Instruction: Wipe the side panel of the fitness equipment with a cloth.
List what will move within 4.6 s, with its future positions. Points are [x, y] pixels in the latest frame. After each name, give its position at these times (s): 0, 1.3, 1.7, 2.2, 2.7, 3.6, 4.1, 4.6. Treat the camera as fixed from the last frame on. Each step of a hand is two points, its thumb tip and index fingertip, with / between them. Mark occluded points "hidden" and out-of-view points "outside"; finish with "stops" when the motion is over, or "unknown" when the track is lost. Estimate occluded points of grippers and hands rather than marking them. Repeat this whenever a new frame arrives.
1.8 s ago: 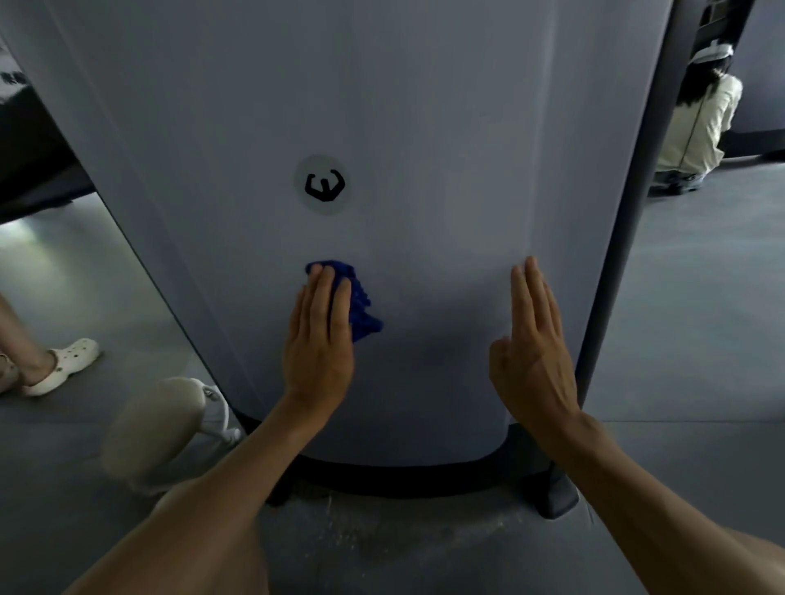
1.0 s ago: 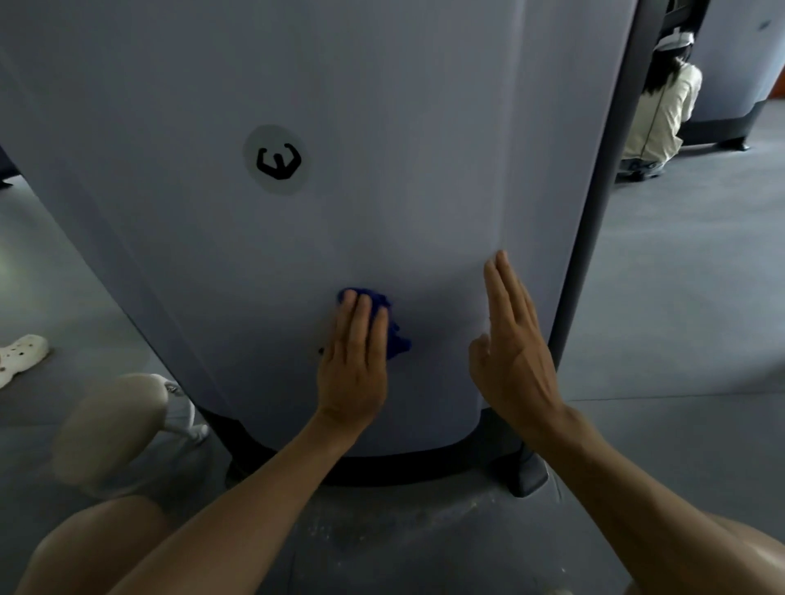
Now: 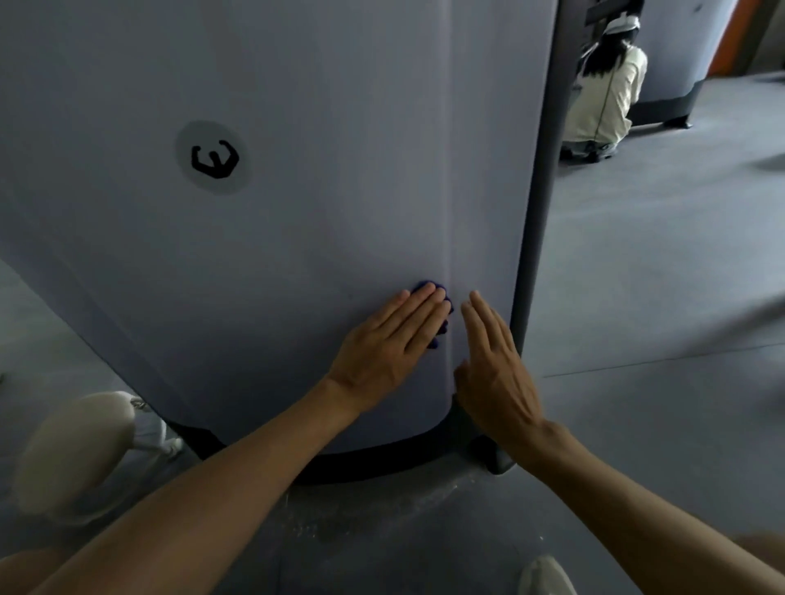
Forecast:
blue cloth: [433, 312] [439, 331] [514, 306] [460, 334] [448, 319] [454, 298] [428, 277] [428, 242]
left hand: [416, 327]/[437, 295] [410, 251]/[460, 197] [408, 243]/[455, 196] [410, 243]/[456, 191] [410, 242]/[456, 190] [383, 185]/[428, 139] [376, 195]/[421, 140] [373, 190]/[412, 120]
right hand: [469, 368]/[474, 304] [410, 341]/[460, 314] [496, 291]/[524, 274] [458, 343]/[482, 309] [428, 330]/[460, 310] [451, 284]/[457, 274] [417, 294]/[452, 248] [409, 263]/[444, 210]

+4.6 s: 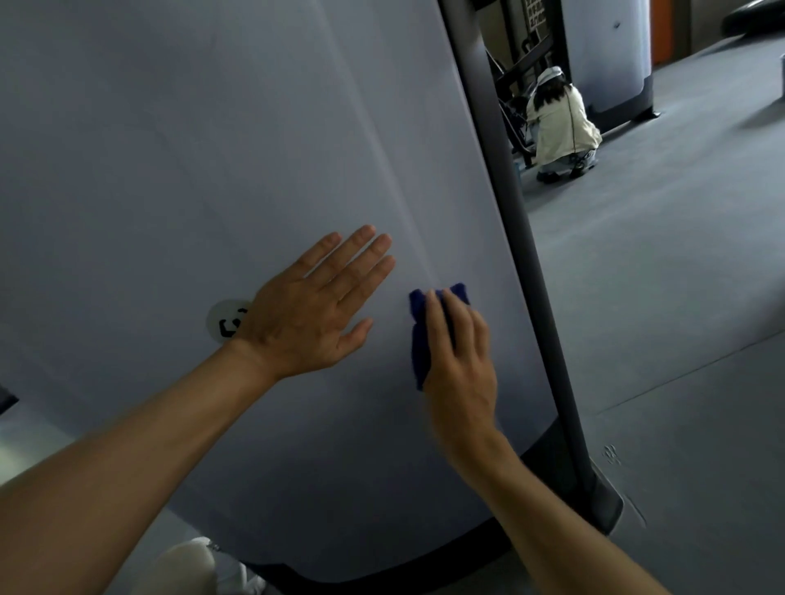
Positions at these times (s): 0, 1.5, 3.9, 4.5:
blue cloth: [432, 329] [469, 334] [434, 334] [258, 434]
left hand: [369, 304]/[383, 243] [405, 312]/[419, 260] [338, 389]/[347, 343] [177, 568]/[193, 505]
right hand: [422, 351]/[436, 298] [461, 355]/[461, 320] [425, 338]/[410, 320] [245, 447]/[257, 415]

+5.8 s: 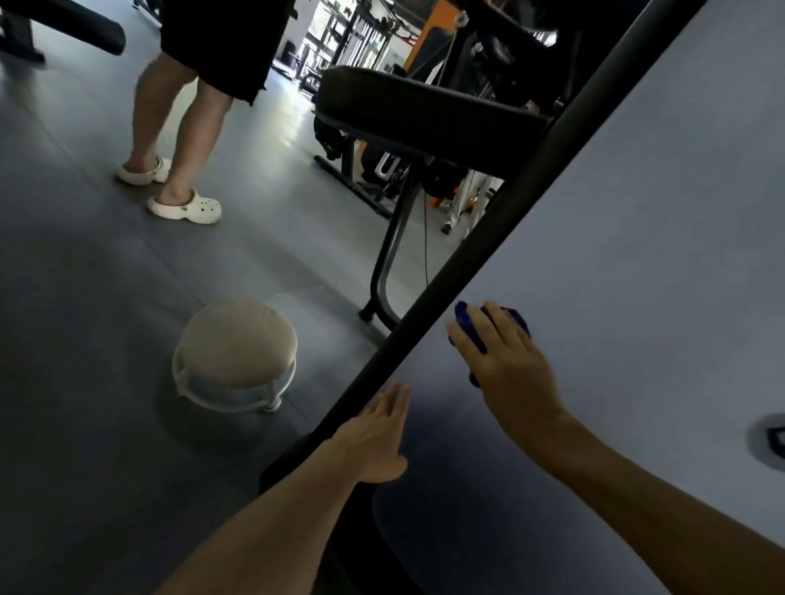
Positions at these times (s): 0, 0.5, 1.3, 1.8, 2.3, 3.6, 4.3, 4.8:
blue cloth: [483, 332] [418, 368] [465, 344] [470, 364] [444, 415] [451, 502] [368, 417] [368, 414]
left hand: [400, 455]/[403, 382] [383, 467]/[379, 398] [360, 466]/[380, 401] [357, 468]/[392, 405] [351, 473]/[391, 412] [355, 475]/[384, 416] [361, 505]/[363, 445] [352, 499]/[354, 435]
right hand: [492, 360]/[470, 318] [423, 396]/[406, 365] [472, 371]/[456, 331] [480, 400]/[480, 344] [457, 437]/[451, 398] [465, 535]/[444, 507] [384, 442]/[373, 419] [386, 436]/[375, 413]

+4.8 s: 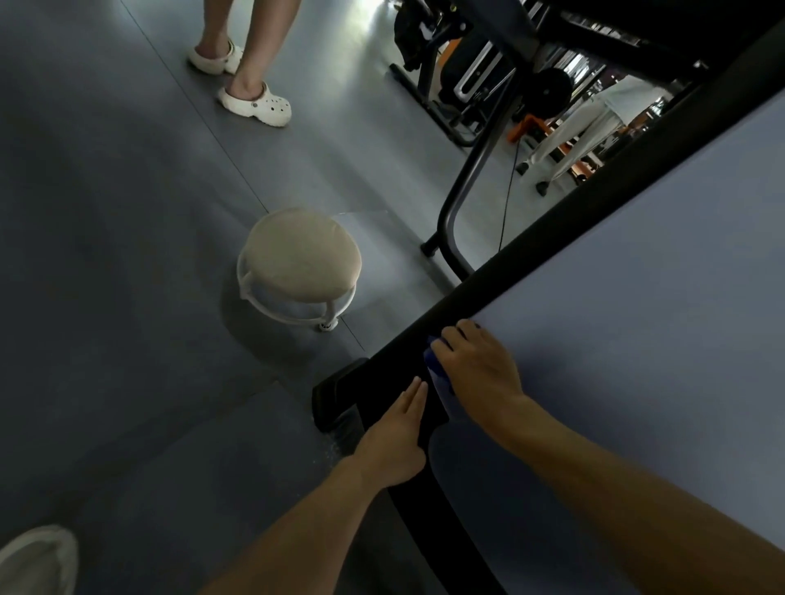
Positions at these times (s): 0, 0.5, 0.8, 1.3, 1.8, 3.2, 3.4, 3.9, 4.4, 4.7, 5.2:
blue cloth: [443, 355] [471, 336] [543, 400] [522, 338] [525, 297] [463, 435] [468, 437] [702, 428] [458, 482] [674, 471] [483, 498]
left hand: [414, 438]/[423, 374] [444, 435]/[456, 370] [483, 441]/[479, 371] [502, 460]/[478, 380] [497, 445]/[490, 371] [393, 469]/[425, 409] [397, 467]/[427, 406] [473, 468]/[525, 411] [425, 457]/[484, 414] [457, 457]/[519, 412] [451, 459]/[519, 431]
right hand: [461, 382]/[452, 355] [484, 379]/[478, 331] [561, 436]/[550, 397] [533, 365]/[527, 328] [535, 326]/[526, 285] [471, 460]/[460, 434] [480, 462]/[469, 432] [709, 449]/[732, 412] [460, 509]/[454, 490] [689, 492]/[703, 465] [484, 529]/[484, 503]

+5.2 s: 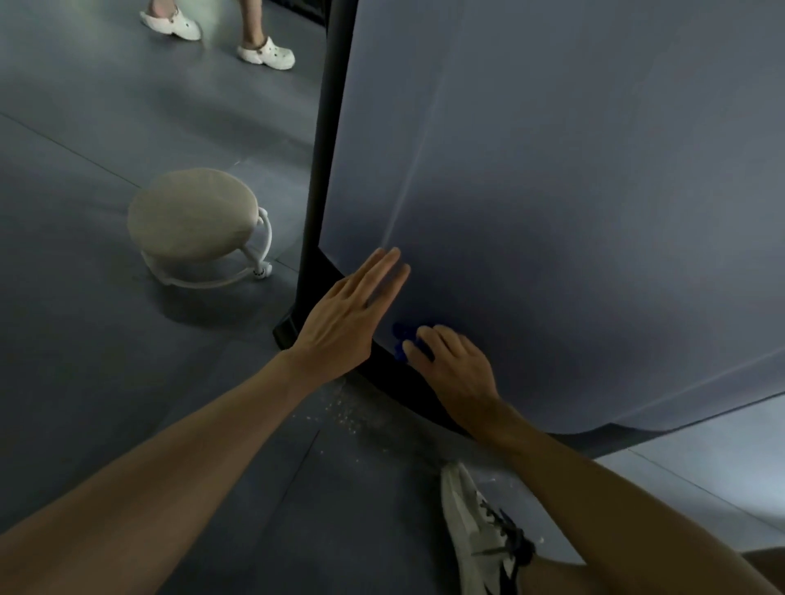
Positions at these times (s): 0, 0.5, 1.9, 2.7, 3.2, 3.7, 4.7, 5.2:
blue cloth: [412, 340] [502, 269] [599, 272] [389, 338] [390, 296] [457, 351] [545, 282] [588, 244]
left hand: [358, 319]/[398, 265] [371, 324]/[418, 264] [403, 352]/[417, 275] [321, 352]/[333, 285] [360, 358]/[378, 294] [357, 354]/[374, 288] [406, 291]/[458, 226] [441, 238]/[502, 197]
right hand: [425, 363]/[412, 342] [502, 274]/[516, 257] [580, 291]/[599, 276] [404, 346]/[394, 342] [413, 299]/[393, 281] [482, 347]/[460, 338] [572, 303]/[547, 265] [598, 260]/[605, 228]

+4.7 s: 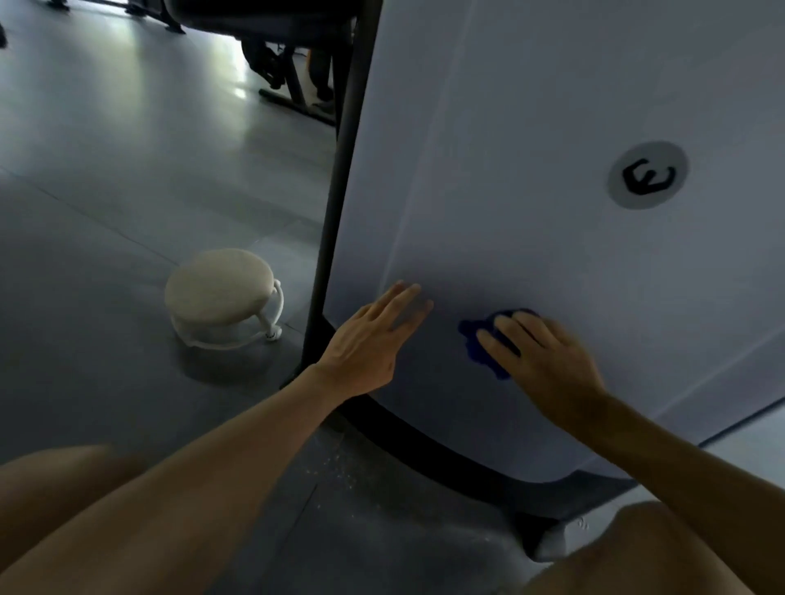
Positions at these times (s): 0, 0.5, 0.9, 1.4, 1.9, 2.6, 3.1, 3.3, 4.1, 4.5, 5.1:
blue cloth: [493, 340] [518, 311] [526, 305] [456, 420] [469, 441] [479, 436] [489, 462] [536, 401] [612, 385] [575, 411] [577, 447]
left hand: [389, 348]/[426, 298] [411, 307]/[453, 278] [439, 285]/[484, 271] [422, 333]/[472, 322] [424, 341]/[466, 324] [424, 371]/[474, 344] [424, 362]/[471, 345] [424, 367]/[472, 344] [424, 366]/[472, 345] [433, 377]/[470, 344] [437, 389]/[483, 365]
right hand: [516, 356]/[492, 327] [527, 323]/[526, 300] [533, 318]/[534, 297] [465, 450]/[461, 425] [478, 455]/[474, 442] [489, 471]/[484, 443] [498, 500]/[493, 464] [544, 414]/[549, 401] [615, 395]/[621, 387] [580, 424]/[581, 411] [584, 474]/[592, 447]

